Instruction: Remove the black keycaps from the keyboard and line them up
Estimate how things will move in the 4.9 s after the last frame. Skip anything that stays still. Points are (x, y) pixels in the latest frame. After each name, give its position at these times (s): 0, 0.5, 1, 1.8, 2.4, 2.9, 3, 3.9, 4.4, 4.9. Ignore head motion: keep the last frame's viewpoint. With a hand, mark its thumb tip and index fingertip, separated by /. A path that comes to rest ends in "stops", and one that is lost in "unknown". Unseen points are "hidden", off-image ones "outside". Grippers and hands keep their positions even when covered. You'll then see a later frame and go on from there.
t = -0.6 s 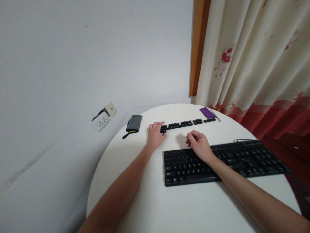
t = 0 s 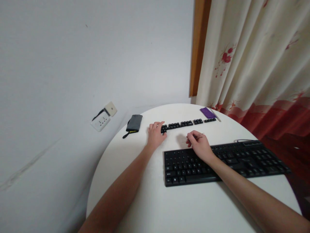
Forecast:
black keyboard: (225, 162) (225, 162) (225, 163) (212, 168) stops
wire keycap puller: (195, 138) (197, 137) (211, 128) (190, 142) (183, 153) (186, 146) (187, 146) (186, 147) (186, 145) (192, 142)
left hand: (164, 132)/(165, 122) (172, 137)/(176, 136) (196, 185)/(195, 146) (172, 156)/(173, 155) (171, 156)/(174, 160) (177, 158)/(178, 159) (178, 158)/(179, 157) (178, 152)/(175, 142) (177, 149)/(176, 145) (175, 146)/(173, 142)
right hand: (187, 133)/(188, 140) (190, 131)/(190, 136) (206, 120)/(203, 124) (183, 140)/(186, 144) (174, 156)/(179, 161) (179, 144)/(181, 152) (179, 142)/(182, 150) (182, 140)/(182, 148) (183, 138)/(183, 146) (187, 137)/(184, 142)

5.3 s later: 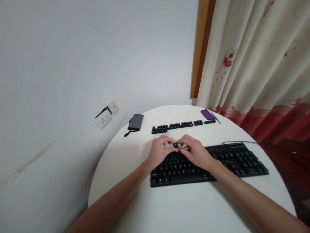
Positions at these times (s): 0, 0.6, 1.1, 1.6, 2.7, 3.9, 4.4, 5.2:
wire keycap puller: (186, 147) (176, 133) (175, 131) (172, 129) (171, 129) (194, 139) (189, 148) (190, 146)
black keycap: (175, 145) (172, 135) (171, 133) (169, 131) stops
left hand: (179, 148)/(174, 144) (140, 127)/(142, 127) (141, 128)/(144, 127) (141, 128)/(145, 128) (143, 128)/(146, 128) (145, 129)/(148, 129) stops
right hand: (180, 148)/(175, 145) (174, 137)/(176, 137) (173, 136)/(175, 137) (172, 133)/(173, 134) (172, 132)/(172, 133) (189, 137)/(190, 141) (184, 148)/(185, 153) (185, 143)/(186, 149)

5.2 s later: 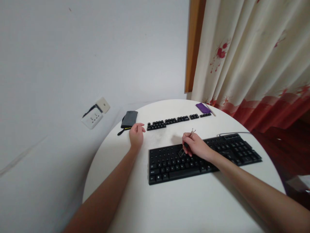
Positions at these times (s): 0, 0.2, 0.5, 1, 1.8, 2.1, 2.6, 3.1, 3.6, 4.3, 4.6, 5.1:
wire keycap puller: (187, 141) (188, 140) (189, 140) (188, 142) (197, 136) (187, 142) (186, 138) (174, 126) (174, 126) (170, 123) stops
black keycap: (181, 153) (179, 147) (177, 143) (175, 145) (172, 137) (175, 140) (176, 138) (172, 129) (171, 128) (167, 126) stops
left hand: (140, 126)/(144, 126) (147, 126)/(151, 126) (177, 145)/(177, 140) (177, 146)/(178, 141) (174, 140)/(173, 136) (177, 145)/(173, 140) (159, 128)/(163, 132) (142, 124)/(146, 128) stops
right hand: (182, 138)/(184, 144) (183, 134)/(185, 141) (184, 135)/(185, 143) (183, 138)/(182, 145) (189, 130)/(186, 138) (180, 142)/(176, 141) (179, 140)/(178, 139) (174, 130)/(174, 129) (174, 130)/(175, 131) (171, 127)/(171, 129) stops

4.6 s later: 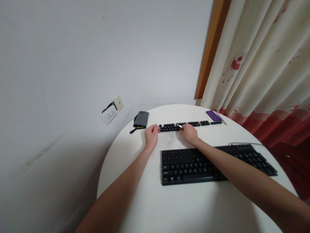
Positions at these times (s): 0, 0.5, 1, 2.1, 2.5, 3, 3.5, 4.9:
wire keycap puller: (181, 127) (181, 127) (210, 117) (203, 147) (201, 148) (203, 147) (204, 140) (199, 149)
black keycap: hidden hidden hidden hidden hidden hidden (196, 140) (192, 145)
left hand: (156, 125)/(160, 130) (156, 125)/(160, 130) (156, 125)/(160, 131) (157, 126)/(160, 131) (157, 126)/(160, 131) (157, 126)/(160, 131) (164, 126)/(167, 130) (187, 147)/(189, 145)
right hand: (181, 131)/(182, 132) (181, 131)/(181, 132) (209, 117)/(202, 119) (199, 147)/(200, 153) (197, 150)/(199, 157) (198, 142)/(198, 152) (203, 135)/(200, 140) (195, 150)/(190, 145)

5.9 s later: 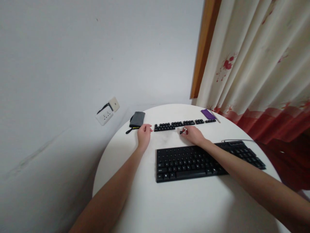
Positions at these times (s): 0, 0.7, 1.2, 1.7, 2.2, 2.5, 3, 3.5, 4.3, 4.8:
wire keycap puller: (185, 130) (181, 127) (179, 126) (179, 126) (196, 115) (206, 128) (200, 139) (200, 142) (195, 139) (196, 140)
black keycap: (181, 132) (179, 129) (177, 128) stops
left hand: (148, 126)/(152, 127) (148, 126)/(152, 128) (149, 127)/(152, 127) (149, 128)/(153, 128) (149, 127)/(153, 128) (151, 127)/(154, 128) (188, 153)/(190, 157) (187, 152)/(188, 156) (184, 147)/(184, 142) (183, 143)/(182, 140)
right hand: (183, 134)/(184, 133) (181, 131)/(182, 132) (180, 130)/(181, 131) (179, 129)/(180, 130) (193, 117)/(189, 120) (205, 121)/(200, 127) (195, 143)/(198, 149) (194, 148)/(199, 152) (189, 135)/(189, 142) (192, 137)/(186, 138)

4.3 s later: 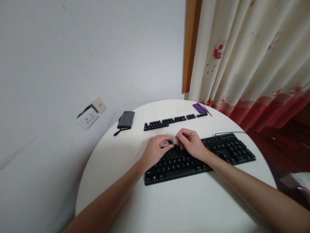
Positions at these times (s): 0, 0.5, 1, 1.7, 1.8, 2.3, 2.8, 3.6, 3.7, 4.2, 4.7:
wire keycap puller: (183, 137) (185, 138) (181, 143) (183, 139) (185, 135) (180, 128) (177, 126) (174, 124) stops
black keycap: (171, 142) (170, 139) (171, 141) (174, 138) (177, 135) (177, 130) (173, 127) (171, 125) stops
left hand: (173, 146)/(173, 141) (172, 143)/(170, 139) (173, 145)/(170, 141) (166, 138)/(164, 138) (161, 135)/(161, 136) (152, 128)/(151, 131) stops
right hand: (177, 134)/(178, 141) (180, 135)/(174, 137) (175, 144)/(172, 142) (177, 140)/(177, 139) (179, 137)/(179, 136) (178, 131)/(180, 132) (175, 130)/(177, 130) (173, 127)/(174, 128) stops

